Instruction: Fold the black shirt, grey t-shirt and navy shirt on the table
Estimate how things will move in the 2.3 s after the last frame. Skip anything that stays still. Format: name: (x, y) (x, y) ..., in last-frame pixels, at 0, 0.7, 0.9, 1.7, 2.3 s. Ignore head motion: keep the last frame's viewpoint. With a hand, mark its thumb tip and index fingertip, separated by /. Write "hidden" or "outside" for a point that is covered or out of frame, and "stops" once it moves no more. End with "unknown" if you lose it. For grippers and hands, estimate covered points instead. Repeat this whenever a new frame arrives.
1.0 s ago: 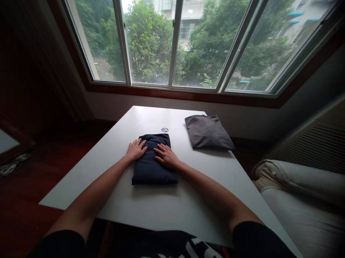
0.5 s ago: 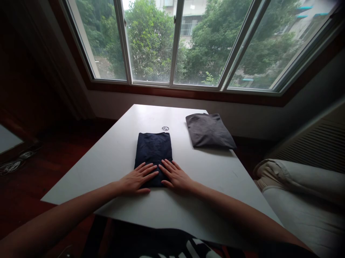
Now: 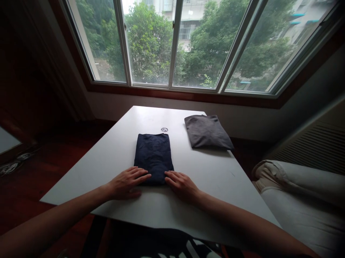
folded navy shirt: (154, 159) (154, 152) (157, 155) (195, 123) (212, 131)
left hand: (140, 189)/(152, 176) (137, 168)/(143, 169) (138, 160)/(139, 163) (192, 84)/(190, 86) (205, 141)/(207, 142)
right hand: (171, 183)/(165, 180) (170, 170)/(166, 169) (176, 165)/(173, 164) (222, 89)/(224, 91) (235, 147)/(234, 149)

